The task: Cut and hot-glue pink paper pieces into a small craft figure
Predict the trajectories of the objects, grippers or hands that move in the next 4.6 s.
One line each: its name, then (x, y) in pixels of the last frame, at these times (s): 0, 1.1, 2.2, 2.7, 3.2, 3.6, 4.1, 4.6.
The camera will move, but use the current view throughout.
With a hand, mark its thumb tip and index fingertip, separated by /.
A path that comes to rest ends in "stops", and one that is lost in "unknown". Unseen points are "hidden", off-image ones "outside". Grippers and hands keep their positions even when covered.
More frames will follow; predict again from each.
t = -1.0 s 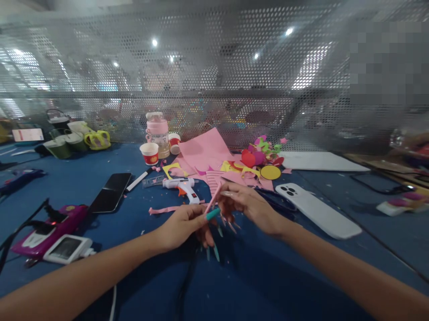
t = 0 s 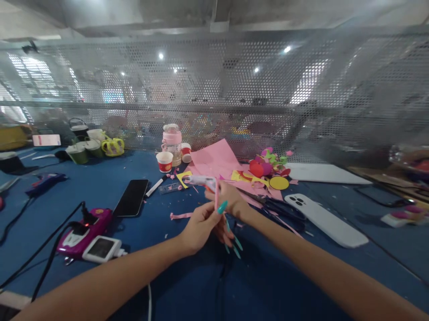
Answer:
thin rolled pink paper stick: (217, 197) (225, 200) stops
white hot glue gun: (205, 182) (273, 200) (274, 198) (269, 201) stops
left hand: (227, 206)/(223, 219) (237, 212)/(230, 214) stops
right hand: (208, 188)/(218, 193) (262, 208)/(282, 212) (264, 206)/(283, 215) stops

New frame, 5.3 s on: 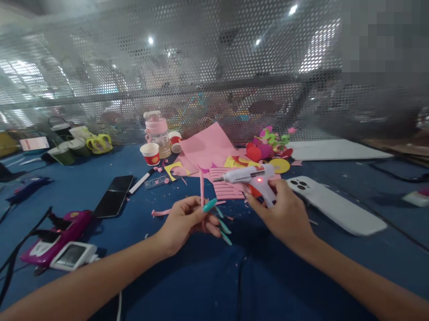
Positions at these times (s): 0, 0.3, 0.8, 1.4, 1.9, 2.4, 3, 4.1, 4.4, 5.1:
thin rolled pink paper stick: (202, 192) (208, 201) (199, 206) (218, 219) (221, 221) stops
white hot glue gun: (252, 177) (229, 187) (168, 187) stops
left hand: (214, 206)/(210, 210) (214, 219)/(216, 223) (196, 227)/(212, 230) (219, 227)/(226, 239) (223, 231)/(231, 240) (226, 233)/(233, 240) (227, 234)/(232, 243) (230, 234)/(223, 247) (229, 234)/(227, 244) (229, 232)/(221, 243)
right hand: (246, 191)/(262, 188) (223, 195)/(234, 199) (199, 180)/(196, 195) (238, 211)/(243, 225) (235, 210)/(245, 223) (235, 207)/(248, 222) (240, 201)/(252, 218) (235, 209)/(248, 224) (235, 208)/(248, 222) (244, 194)/(257, 212)

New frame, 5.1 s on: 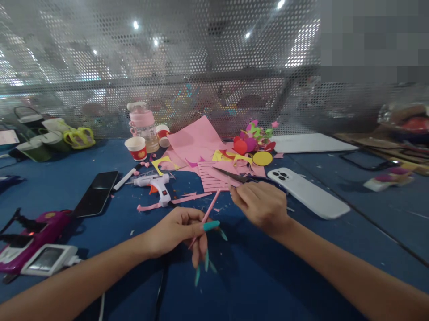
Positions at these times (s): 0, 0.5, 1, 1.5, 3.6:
thin rolled pink paper stick: (208, 212) (207, 213) (207, 213) (207, 212) (174, 168)
large blue-handled scissors: (248, 179) (248, 179) (248, 179) (248, 179) (233, 196)
left hand: (213, 225)/(206, 236) (214, 223)/(207, 235) (216, 226)/(207, 237) (215, 223)/(208, 233) (178, 181)/(178, 181)
right hand: (228, 188)/(241, 204) (217, 206)/(230, 216) (218, 199)/(232, 209) (218, 208)/(233, 216) (233, 197)/(230, 204)

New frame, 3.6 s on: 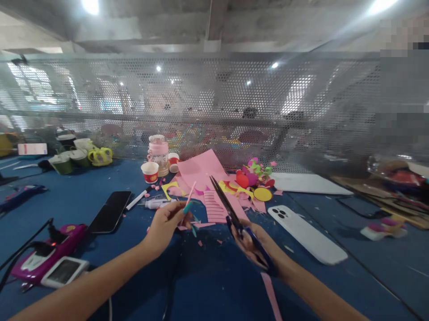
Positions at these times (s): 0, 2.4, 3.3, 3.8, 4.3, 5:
thin rolled pink paper stick: (190, 196) (205, 214) (206, 215) (200, 212) (198, 211) (186, 211)
large blue-handled scissors: (240, 228) (247, 234) (247, 235) (241, 224) (248, 222) (258, 220)
left hand: (193, 208)/(191, 207) (185, 217)/(199, 214) (187, 219)/(203, 215) (189, 215)/(198, 214) (190, 214)/(198, 213) (190, 208)/(183, 206)
right hand: (240, 229)/(236, 235) (231, 233)/(244, 253) (224, 235)/(244, 247) (223, 223)/(251, 251) unknown

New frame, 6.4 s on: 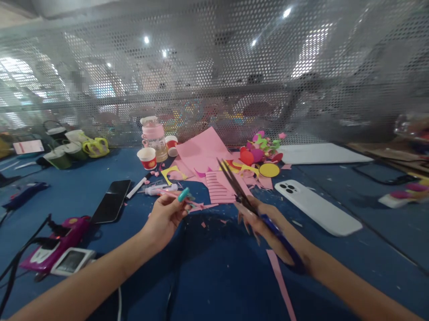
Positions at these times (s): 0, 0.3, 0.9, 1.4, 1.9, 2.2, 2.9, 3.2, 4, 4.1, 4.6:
thin rolled pink paper stick: (184, 200) (181, 198) (177, 200) (179, 194) (177, 193) (177, 193) (184, 194) (185, 193) (191, 195) stops
large blue-handled scissors: (253, 212) (246, 224) (240, 222) (239, 221) (240, 222) (240, 222) (264, 200) (264, 199) (243, 217) (244, 212) (245, 210)
left hand: (187, 197)/(179, 195) (188, 198)/(180, 196) (190, 199)/(183, 196) (185, 190)/(180, 195) (185, 190)/(178, 188) (183, 188)/(177, 190) (182, 189)/(175, 192) (182, 190)/(177, 189) (182, 201)/(179, 193) stops
right hand: (238, 208)/(240, 218) (231, 224)/(241, 222) (227, 227)/(240, 222) (226, 227)/(241, 225) (225, 229)/(241, 225) (227, 232)/(242, 226) (251, 191)/(248, 209) (257, 183)/(249, 206) (233, 219)/(243, 221) (237, 215)/(246, 216) (235, 210)/(248, 210)

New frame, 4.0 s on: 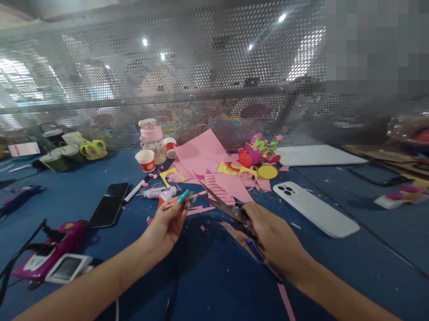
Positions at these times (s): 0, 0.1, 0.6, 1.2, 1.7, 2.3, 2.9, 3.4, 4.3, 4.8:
thin rolled pink paper stick: (190, 198) (191, 198) (192, 200) (194, 200) (193, 200) (194, 204) (194, 202) (198, 181) (216, 160) (201, 174)
large blue-handled scissors: (243, 220) (243, 215) (244, 213) (243, 210) (243, 215) (243, 220) (245, 227) (256, 207) (262, 201) (265, 198)
left hand: (181, 204)/(178, 197) (181, 205)/(180, 197) (180, 206)/(181, 198) (179, 208)/(184, 197) (181, 207)/(182, 199) (183, 210)/(184, 204) (184, 208)/(183, 203) (201, 177)/(197, 177) (212, 145)/(213, 148) (210, 172)/(207, 165)
right hand: (233, 222)/(243, 224) (237, 218)/(245, 220) (235, 213)/(248, 213) (234, 213)/(247, 207) (232, 216)/(244, 215) (232, 218)/(244, 223) (228, 221)/(240, 235) (235, 200)/(252, 230) unknown

